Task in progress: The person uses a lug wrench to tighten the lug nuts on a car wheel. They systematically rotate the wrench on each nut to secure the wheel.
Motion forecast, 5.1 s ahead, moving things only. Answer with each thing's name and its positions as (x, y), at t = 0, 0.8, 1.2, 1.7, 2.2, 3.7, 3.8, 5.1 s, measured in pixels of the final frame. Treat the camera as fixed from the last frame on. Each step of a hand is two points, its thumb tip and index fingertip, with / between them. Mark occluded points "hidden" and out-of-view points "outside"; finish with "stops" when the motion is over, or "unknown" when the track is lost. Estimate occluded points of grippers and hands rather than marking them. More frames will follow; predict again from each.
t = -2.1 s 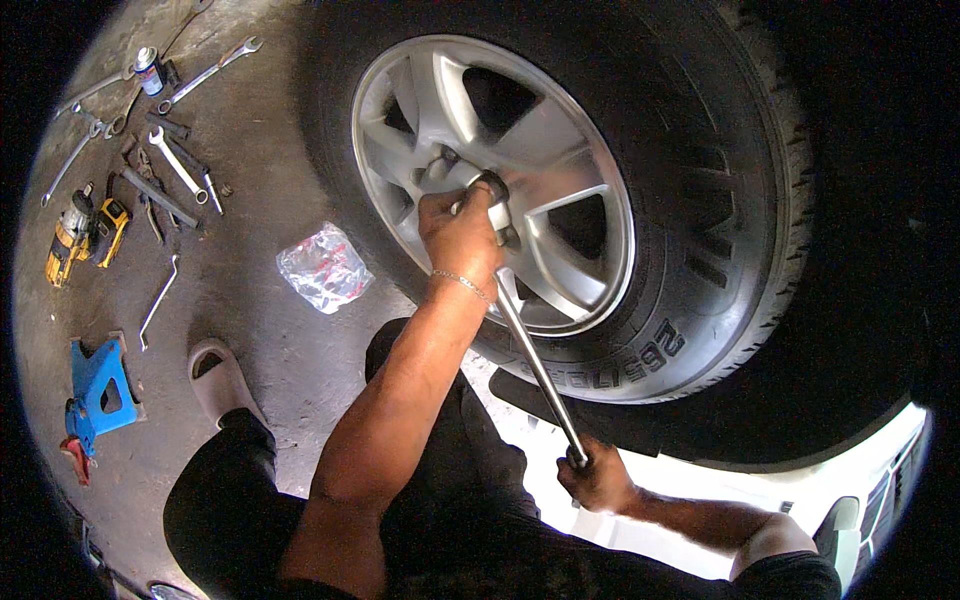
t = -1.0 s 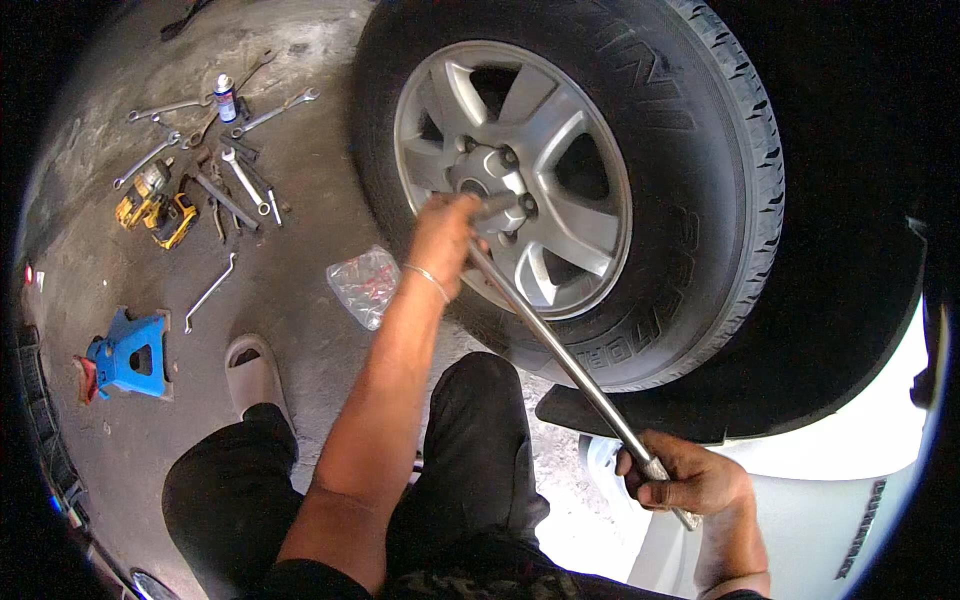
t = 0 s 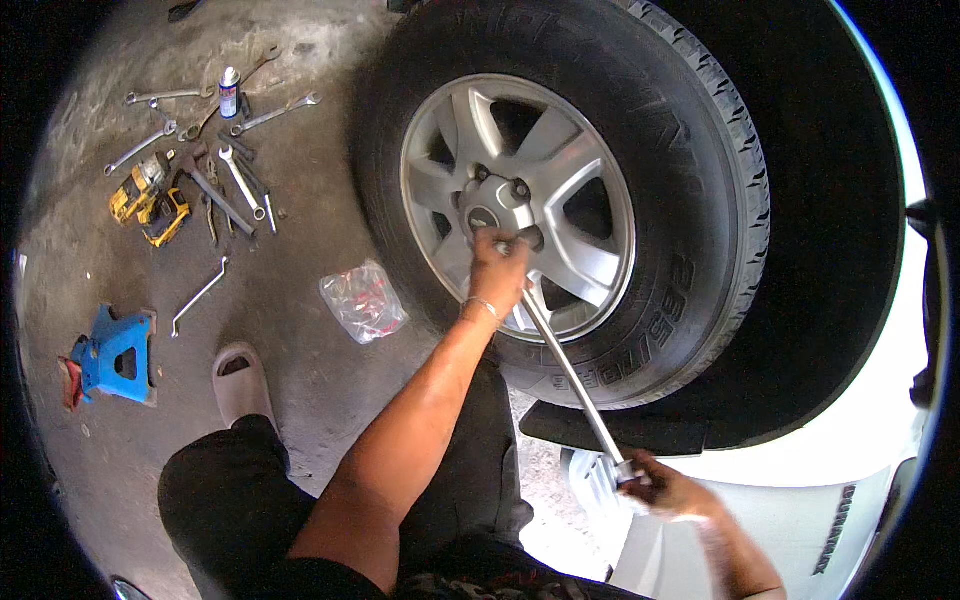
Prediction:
long chrome lug wrench: (566, 364) (506, 346) (467, 324) (527, 373) (563, 357) (490, 339) (492, 347) (562, 348)
left hand: (529, 243)/(513, 239) (516, 234)/(506, 241) (521, 231)/(497, 227) (506, 237)/(501, 245) (523, 227)/(518, 239) (515, 237)/(496, 241) (512, 239)/(495, 244) (528, 236)/(516, 249)
right hand: (617, 493)/(619, 458) (507, 428)/(504, 423) (444, 381)/(442, 376) (543, 467)/(534, 449) (601, 458)/(600, 438) (482, 407)/(479, 404) (489, 417)/(486, 414) (595, 432)/(594, 426)

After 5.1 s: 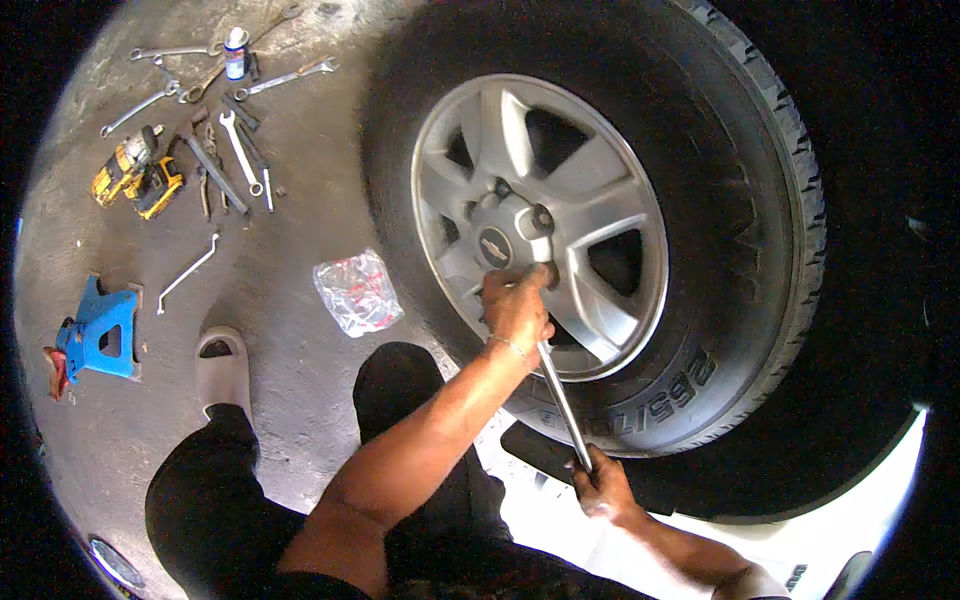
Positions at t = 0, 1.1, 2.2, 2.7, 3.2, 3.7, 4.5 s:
long chrome lug wrench: (558, 390) (513, 372) (507, 381) (514, 387) (520, 379) (489, 360) (466, 347)
left hand: (544, 267)/(528, 277) (541, 272)/(516, 273) (534, 267)/(514, 266) (542, 263)/(520, 262) (545, 260)/(520, 256) (529, 253)/(516, 260) (520, 252)/(498, 256)
right hand: (574, 473)/(574, 466) (509, 445)/(505, 442) (499, 452)/(498, 448) (510, 465)/(504, 451) (513, 441)/(511, 445) (475, 422)/(470, 420) (441, 395)/(438, 399)

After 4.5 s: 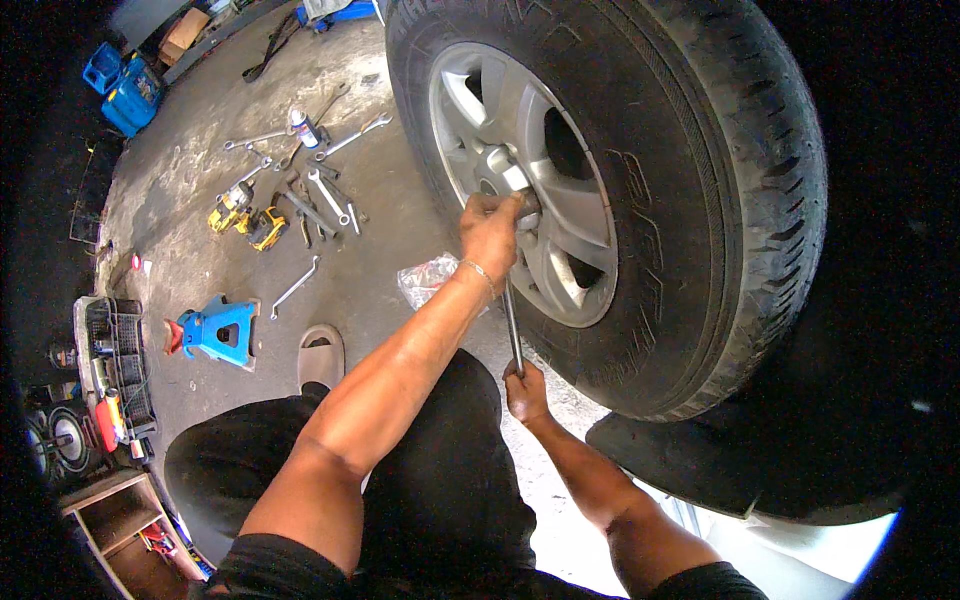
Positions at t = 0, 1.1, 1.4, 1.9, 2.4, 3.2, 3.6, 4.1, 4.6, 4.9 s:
long chrome lug wrench: (511, 312) (582, 350) (587, 344) (573, 342) (567, 344) (566, 349) (557, 332) (532, 385) (599, 357) (575, 360)
left hand: (518, 196)/(505, 208) (538, 196)/(541, 209) (544, 197)/(540, 213) (540, 204)/(535, 221) (539, 209)/(534, 223) (539, 210)/(529, 227) (539, 203)/(529, 212) (501, 245)/(505, 252) (528, 231)/(536, 242) (531, 232)/(537, 241)
right hand: (512, 377)/(510, 381) (606, 474)/(598, 444) (617, 471)/(613, 465) (605, 471)/(608, 474) (592, 465)/(593, 469) (583, 452)/(583, 455) (573, 435)/(569, 438) (551, 499)/(542, 484) (634, 455)/(609, 412) (609, 491)/(613, 468)

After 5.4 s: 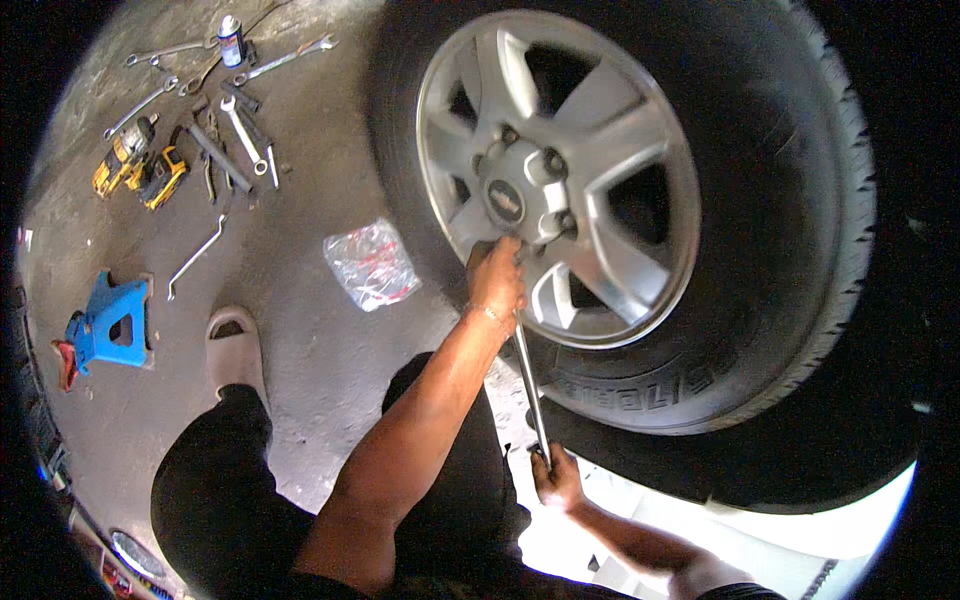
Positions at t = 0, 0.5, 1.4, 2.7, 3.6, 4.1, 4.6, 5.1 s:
long chrome lug wrench: (526, 371) (470, 337) (569, 375) (479, 336) (567, 371) (556, 371) (543, 373) (528, 368)
right hand: (536, 458)/(541, 452) (453, 392)/(455, 385) (609, 492)/(608, 472) (465, 397)/(467, 390) (612, 495)/(608, 477) (596, 483)/(607, 470) (571, 476)/(580, 465) (544, 460)/(553, 454)

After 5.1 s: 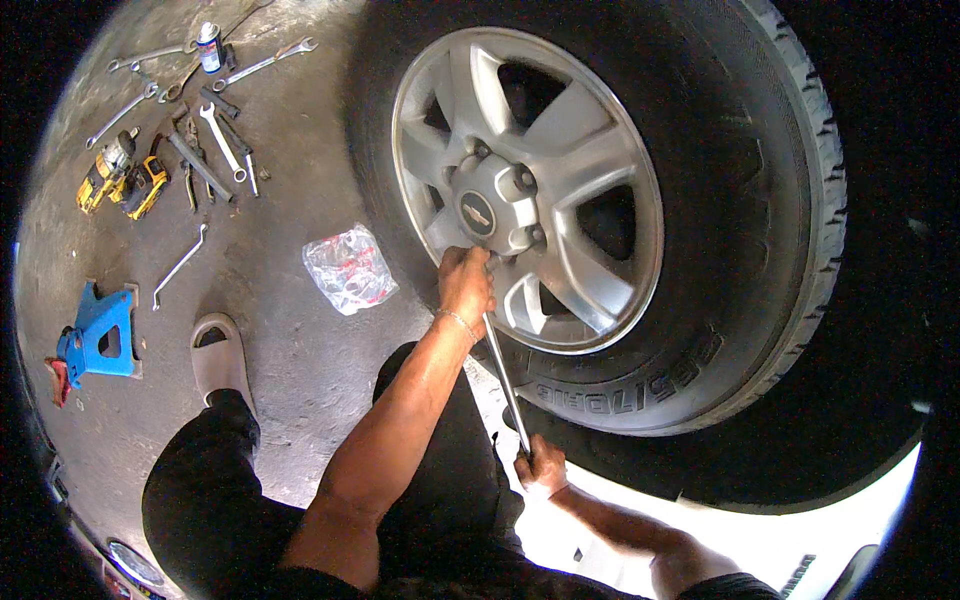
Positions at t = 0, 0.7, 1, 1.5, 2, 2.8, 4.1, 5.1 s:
long chrome lug wrench: (502, 371) (492, 360) (493, 351) (483, 346) (468, 338) (466, 327) (493, 340) (433, 329)
left hand: (484, 251)/(479, 255) (485, 241)/(483, 247) (482, 238)/(486, 253) (474, 244)/(473, 254) (475, 245)/(469, 247) (489, 248)/(474, 249) (458, 211)/(457, 223) (432, 224)/(424, 234)
right hand: (521, 457)/(529, 452) (498, 433)/(500, 425) (488, 410)/(482, 409) (486, 400)/(484, 403) (464, 387)/(461, 389) (457, 373)/(453, 374) (523, 429)/(518, 419) (441, 400)/(442, 395)

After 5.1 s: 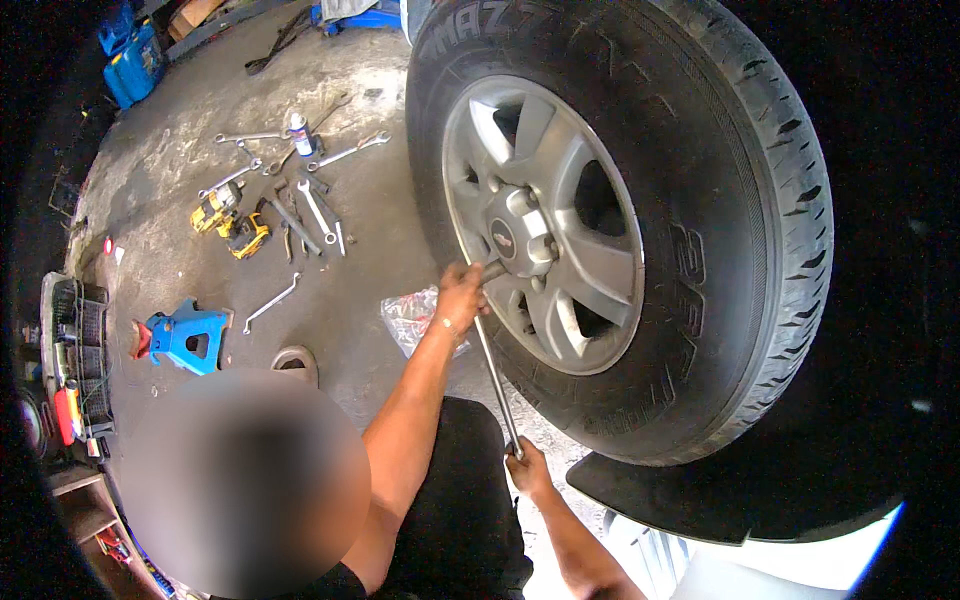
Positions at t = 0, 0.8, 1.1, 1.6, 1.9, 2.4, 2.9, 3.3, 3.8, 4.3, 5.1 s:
long chrome lug wrench: (494, 372) (545, 375) (539, 373) (498, 359) (499, 363) (541, 384) (552, 365) (548, 371) (534, 372) (547, 374) (528, 379)
left hand: (480, 261)/(477, 274) (497, 250)/(506, 264) (498, 254)/(505, 269) (497, 259)/(491, 268) (498, 254)/(492, 261) (493, 262)/(502, 276) (504, 257)/(511, 268) (508, 264)/(510, 275) (506, 264)/(508, 277) (507, 254)/(514, 262) (501, 262)/(507, 270)
right hand: (506, 456)/(507, 450) (582, 494)/(585, 475) (572, 477)/(578, 459) (500, 433)/(506, 432) (502, 438)/(508, 432) (582, 501)/(567, 477) (597, 480)/(603, 470) (580, 468)/(593, 465) (557, 466)/(569, 473) (556, 428)/(565, 430) (537, 434)/(534, 444)

